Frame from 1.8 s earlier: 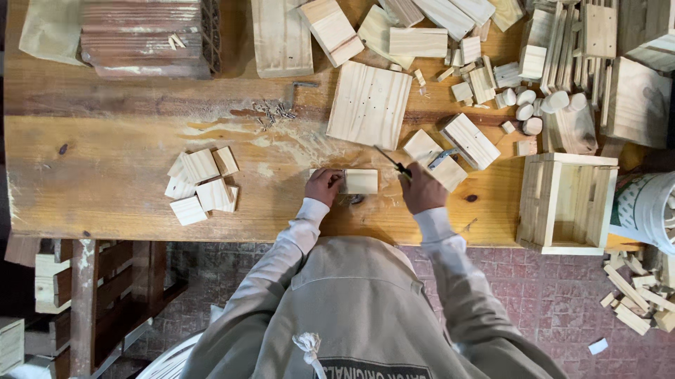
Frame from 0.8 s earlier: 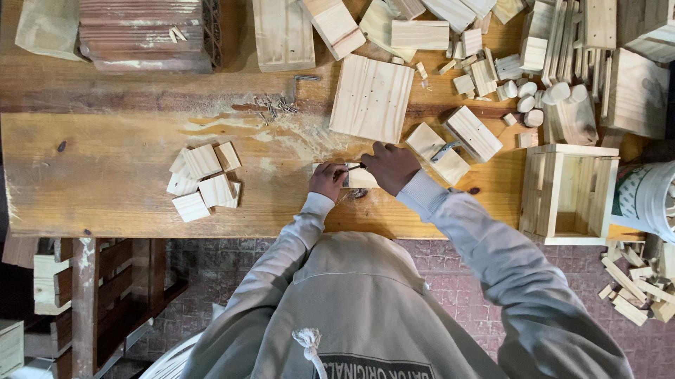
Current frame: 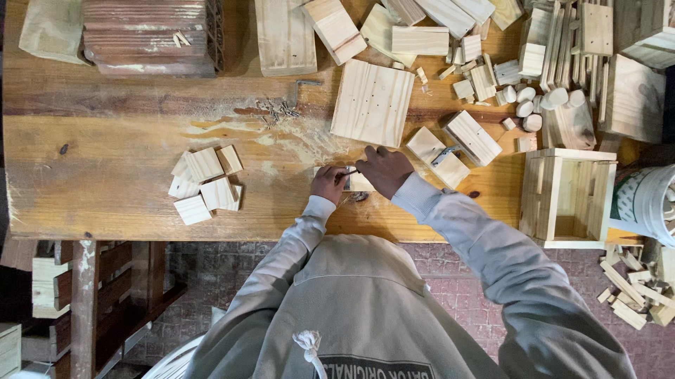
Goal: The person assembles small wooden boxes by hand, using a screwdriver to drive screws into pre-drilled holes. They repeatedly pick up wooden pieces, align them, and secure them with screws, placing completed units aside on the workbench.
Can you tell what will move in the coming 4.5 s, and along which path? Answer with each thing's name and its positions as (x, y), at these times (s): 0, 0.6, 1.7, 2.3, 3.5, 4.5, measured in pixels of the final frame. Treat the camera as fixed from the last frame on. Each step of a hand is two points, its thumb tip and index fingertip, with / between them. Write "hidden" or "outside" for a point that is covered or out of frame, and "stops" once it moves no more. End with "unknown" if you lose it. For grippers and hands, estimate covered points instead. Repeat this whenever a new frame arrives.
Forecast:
small wooden block with hinge: (348, 179) (346, 182) (343, 187) (341, 188) stops
left hand: (346, 174)/(344, 172) (337, 173)/(340, 167) (344, 171)/(338, 169) (350, 179)/(338, 181) (336, 167)/(335, 168) (335, 174)/(324, 179)
right hand: (366, 170)/(368, 168) (358, 171)/(363, 177) (347, 172)/(351, 164) (343, 177)/(349, 180) (348, 171)/(345, 158) (345, 177)/(340, 169)

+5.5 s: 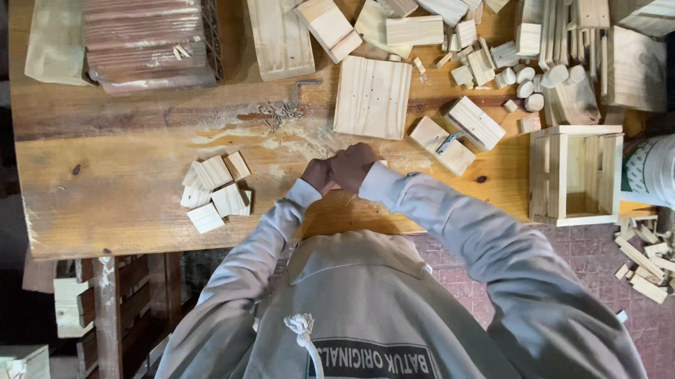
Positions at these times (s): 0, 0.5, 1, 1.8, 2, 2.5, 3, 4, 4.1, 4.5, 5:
black and yellow screwdriver: hidden hidden hidden (361, 164) (387, 166) (397, 164) (388, 153) (398, 148) (394, 150) (378, 150) (378, 149)
small wooden block with hinge: (337, 183) (336, 182) (340, 182) (350, 174) (351, 175) (351, 174) (362, 183) (428, 176) (430, 175) (427, 157) (427, 155)
left hand: (345, 171)/(332, 177) (338, 164)/(327, 172) (343, 169)/(334, 176) (355, 171)/(346, 164) (347, 173)/(342, 152) (352, 172)/(346, 161) (364, 192)/(359, 167) (394, 163)/(397, 145) (383, 159)/(389, 148) (366, 157)/(374, 147) (409, 162)/(409, 158)
right hand: (338, 175)/(350, 179) (340, 167)/(334, 162) (349, 167)/(356, 174) (364, 161)/(376, 157) (393, 161)/(411, 178) (403, 176)/(408, 172) (399, 163)/(406, 154) (435, 195)/(447, 170) (437, 191)/(450, 164) (428, 176)/(444, 148) (432, 174)/(439, 157)

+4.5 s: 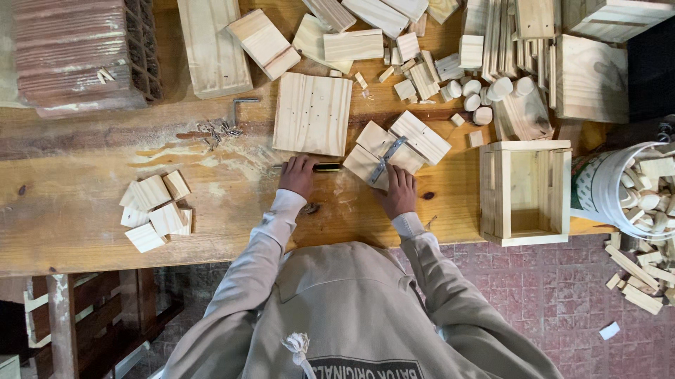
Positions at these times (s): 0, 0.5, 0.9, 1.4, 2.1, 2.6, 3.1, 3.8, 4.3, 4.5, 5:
small pre-drilled wooden block: (421, 137) (421, 137) (421, 137) (421, 137) (423, 139) (423, 122) (306, 188) (292, 190) stops
square wooden panel with holes: (312, 114) (312, 114) (312, 114) (313, 112) (295, 110) stops
small metal hinge: hidden hidden hidden hidden hidden hidden hidden hidden hidden (223, 120) (286, 184)
left hand: (310, 174)/(317, 163) (350, 179)/(350, 175) (310, 148)/(304, 137) (296, 131)/(276, 114) (314, 145)/(307, 125) (336, 155)/(339, 153) (259, 166)/(267, 165) (231, 121)/(222, 120) (226, 120)/(222, 125) (227, 135)/(222, 141) (282, 192)/(286, 202)
right hand: (374, 192)/(387, 164) (376, 191)/(380, 173) (369, 187)/(377, 177) (320, 135)/(341, 119) (378, 119)/(376, 102) (417, 145)/(432, 111) (303, 202)/(299, 169) (271, 197)/(272, 179) (281, 194)/(278, 186) (280, 191)/(278, 186) (284, 174)/(293, 180)

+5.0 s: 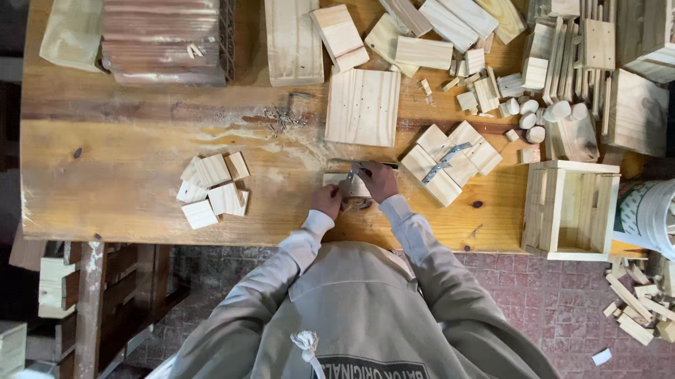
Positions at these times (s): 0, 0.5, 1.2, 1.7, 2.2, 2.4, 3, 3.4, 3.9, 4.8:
black and yellow screwdriver: (365, 163) (365, 163) (365, 163) (365, 163) (365, 163) (365, 163) (366, 163) (367, 163) (371, 159) (386, 181)
left hand: (344, 186)/(345, 196) (351, 187)/(344, 204) (347, 190)/(338, 206) (349, 191)/(341, 207) (314, 141)/(310, 146) (299, 120)/(297, 115) (300, 122)/(296, 120) (327, 174)/(325, 171) (331, 187)/(330, 186) (342, 184)/(340, 182)
right hand: (355, 168)/(361, 175) (353, 171)/(350, 169) (354, 173)/(353, 171) (355, 173)/(354, 170) (366, 180)/(367, 168) (370, 179)/(372, 168) (390, 165)/(390, 158) (391, 173)/(393, 160) (391, 168)/(391, 159) (409, 181)/(405, 173)

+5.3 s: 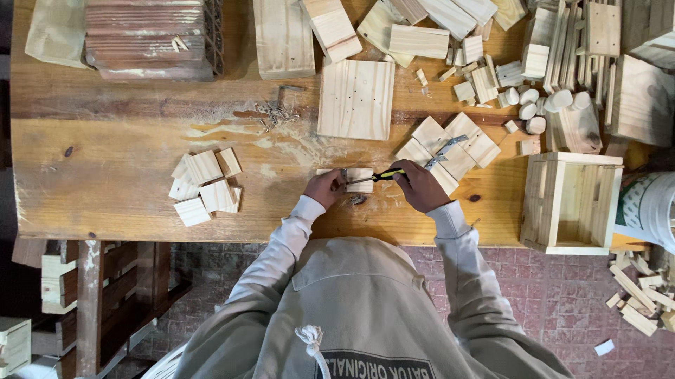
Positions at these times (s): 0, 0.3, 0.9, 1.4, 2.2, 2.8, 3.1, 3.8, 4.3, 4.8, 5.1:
black and yellow screwdriver: (377, 177) (392, 174) (392, 171) (391, 172) (386, 171) (377, 171) (374, 171) (367, 170) (361, 170) (357, 176) (356, 175)
left hand: (343, 184)/(341, 182) (348, 185)/(347, 178) (352, 204)/(355, 202) (356, 194)/(355, 190) (342, 171)/(341, 170) (342, 172)/(343, 170) (341, 172)/(342, 171) (344, 173)/(345, 172) stops
right hand: (397, 174)/(392, 167) (412, 173)/(409, 166) (417, 173)/(414, 165) (410, 179)/(410, 171) (404, 175)/(404, 169) (393, 174)/(393, 167) (390, 174)/(388, 165) (378, 173)/(381, 165) (372, 173)/(371, 162) (365, 180)/(363, 168) (363, 175)/(365, 170)

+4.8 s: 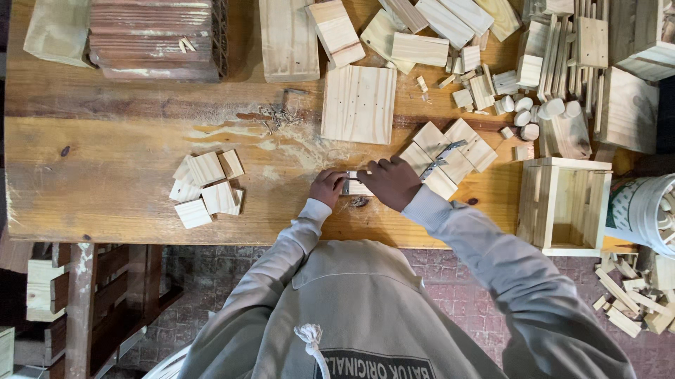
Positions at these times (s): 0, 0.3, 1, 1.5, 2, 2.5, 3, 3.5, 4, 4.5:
left hand: (346, 177)/(347, 174) (346, 179)/(345, 176) (348, 178)/(343, 178) (363, 177)/(359, 172) (364, 188)/(362, 170) (349, 176)/(352, 172) (346, 174)/(345, 173) (346, 175)/(344, 172) (348, 174)/(344, 175) (348, 169)/(346, 172)
right hand: (368, 183)/(366, 171) (366, 178)/(369, 173) (362, 180)/(374, 174) (360, 170)/(377, 172) (367, 178)/(367, 166) (351, 175)/(354, 164) (353, 174)/(351, 167) (357, 180)/(352, 166) (351, 179)/(355, 166) (356, 177)/(363, 183)

